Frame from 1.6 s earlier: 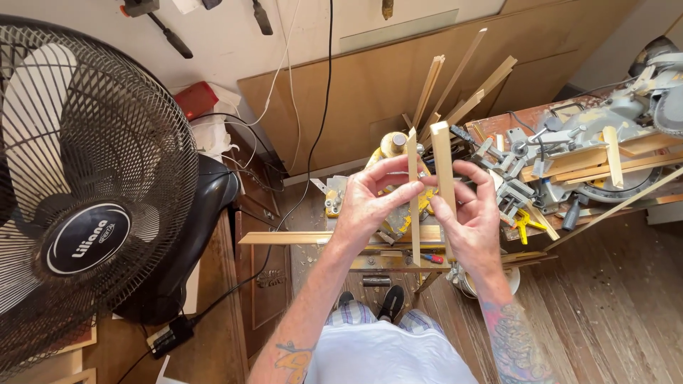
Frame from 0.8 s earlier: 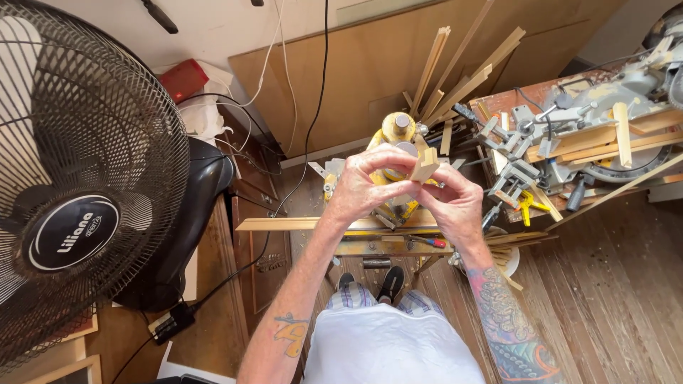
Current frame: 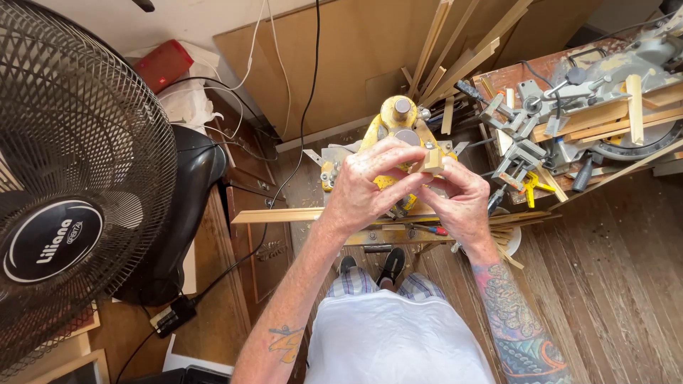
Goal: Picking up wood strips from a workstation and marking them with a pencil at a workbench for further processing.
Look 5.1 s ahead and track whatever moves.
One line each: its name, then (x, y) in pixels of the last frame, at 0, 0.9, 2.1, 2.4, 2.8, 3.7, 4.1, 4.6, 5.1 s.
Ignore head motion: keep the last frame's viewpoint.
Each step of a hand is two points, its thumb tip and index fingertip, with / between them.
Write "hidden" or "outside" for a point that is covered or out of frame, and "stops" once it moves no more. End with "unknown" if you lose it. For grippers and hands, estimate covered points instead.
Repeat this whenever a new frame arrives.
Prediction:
short mitred wood strip: (425, 159) (404, 161) (416, 179) (377, 200) (318, 207) (336, 207) stops
short mitred wood strip: (434, 159) (398, 166) (421, 171) (441, 227) (479, 232) (386, 245) (384, 245) (382, 241) (377, 236)
left hand: (424, 176)/(429, 151) (403, 175)/(411, 150) (415, 204)/(418, 168) (376, 217)/(372, 186) (348, 215)/(354, 210) (352, 208)/(359, 198) (343, 208)/(346, 206) stops
right hand: (411, 186)/(420, 166) (402, 186)/(409, 163) (406, 206)/(419, 188) (422, 235)/(433, 218) (481, 245)/(480, 233) (385, 248)/(377, 243) (385, 250)/(375, 244) (381, 244)/(370, 236) (361, 242)/(355, 236)

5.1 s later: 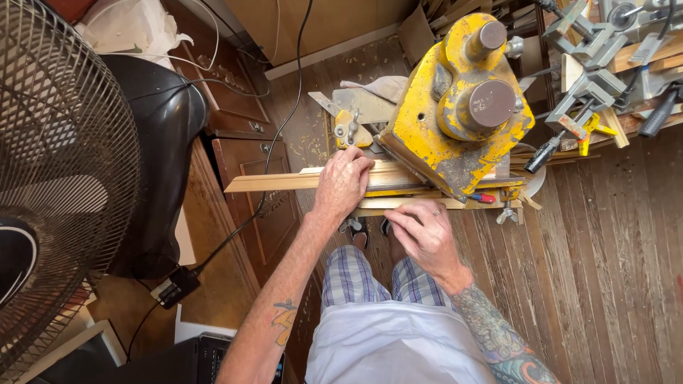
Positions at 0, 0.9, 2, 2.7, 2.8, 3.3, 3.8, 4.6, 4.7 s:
left hand: (365, 170)/(371, 168) (357, 166)/(358, 164) (371, 173)/(373, 156) (374, 170)/(376, 159) (374, 170)/(376, 159) (374, 171)/(376, 159) stops
right hand: (394, 220)/(387, 213) (547, 154)/(529, 149) (547, 131)/(522, 159) (541, 133)/(535, 164) (539, 143)/(539, 164) (548, 131)/(542, 164) (542, 131)/(523, 156) (545, 127)/(518, 148) (544, 128)/(517, 148)

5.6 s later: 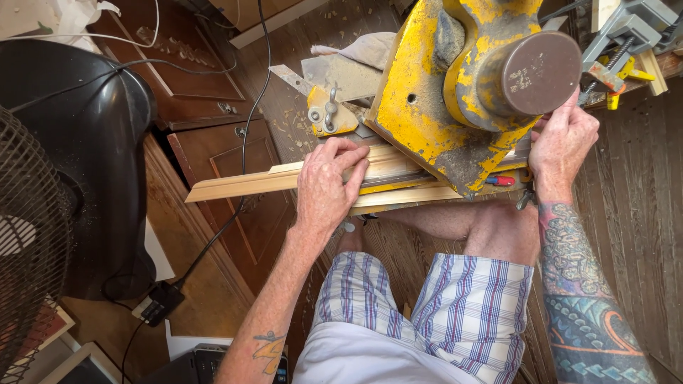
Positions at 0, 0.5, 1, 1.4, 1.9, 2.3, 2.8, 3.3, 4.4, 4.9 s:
right hand: (576, 87)/(541, 124) (574, 93)/(554, 132) (570, 94)/(550, 130) (576, 88)/(547, 128) (568, 91)/(560, 136) (567, 92)/(556, 136) (568, 92)/(549, 131) (565, 93)/(556, 137) stops

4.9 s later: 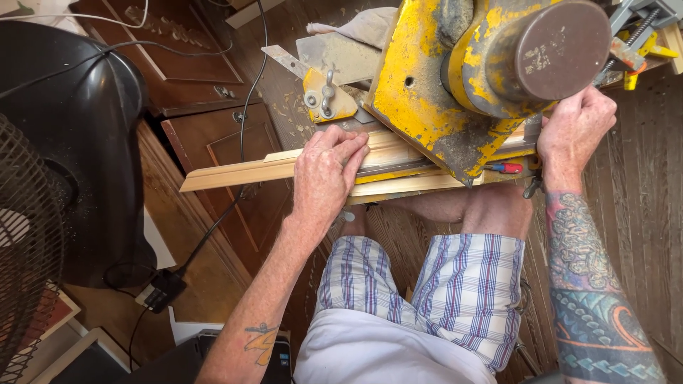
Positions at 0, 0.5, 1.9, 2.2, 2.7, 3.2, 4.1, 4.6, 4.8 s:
short mitred wood strip: (346, 146) (342, 145) (337, 148) (330, 148) (290, 156) outside outside (377, 370) (353, 342)
left hand: (367, 147)/(367, 136) (366, 146)/(367, 138) (348, 154)/(360, 141) (344, 153)/(355, 143) (321, 170)/(338, 156) outside outside (386, 383)/(385, 354) (359, 368)/(355, 342)
right hand: (581, 75)/(566, 120) (579, 93)/(559, 96) (601, 62)/(546, 91) (601, 60)/(544, 91) (601, 62)/(547, 91) outside outside (443, 241)/(438, 219) (416, 199)/(414, 192)

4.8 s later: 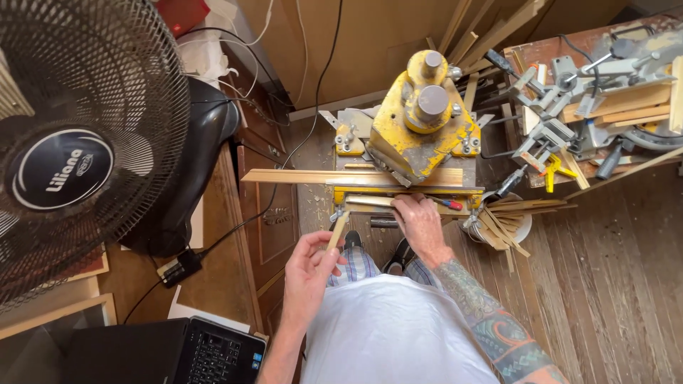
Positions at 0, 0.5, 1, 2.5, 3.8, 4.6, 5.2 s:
short mitred wood strip: (336, 235) (380, 172) (462, 117) (453, 94) (461, 125) (554, 210) (492, 231)
short mitred wood strip: (386, 202) (437, 190) (469, 125) (449, 108) (470, 133) (555, 220) (495, 235)
left hand: (336, 250)/(337, 238) (392, 169)/(382, 144) (453, 139)/(459, 109) (446, 109)/(463, 78) (465, 112)/(482, 104) (559, 190)/(549, 185) (517, 224)/(506, 220)
right hand: (392, 211)/(391, 204) (421, 206)/(436, 183) (437, 144)/(452, 126) (427, 130)/(439, 108) (465, 167)/(484, 151) (674, 143)/(679, 138) (661, 110)/(673, 96)

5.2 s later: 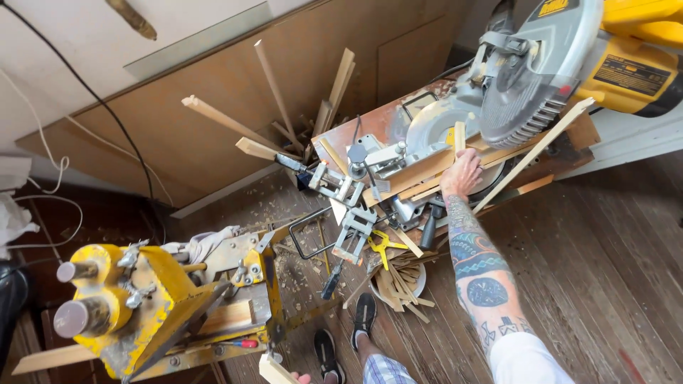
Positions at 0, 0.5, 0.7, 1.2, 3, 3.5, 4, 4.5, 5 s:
short mitred wood strip: (277, 372) outside outside outside outside outside outside outside outside
short mitred wood strip: (284, 374) outside outside outside outside outside outside outside outside
pair of pale wood strips: (460, 144) (383, 344) outside outside outside outside outside outside outside
dark pencil: hidden hidden hidden hidden hidden outside (241, 356) outside hidden
left hand: (302, 357)/(303, 345) outside/(341, 368) outside outside outside outside outside outside outside
right hand: (458, 169)/(460, 156) (381, 371)/(391, 345) outside outside outside outside (249, 369)/(261, 341) outside unknown

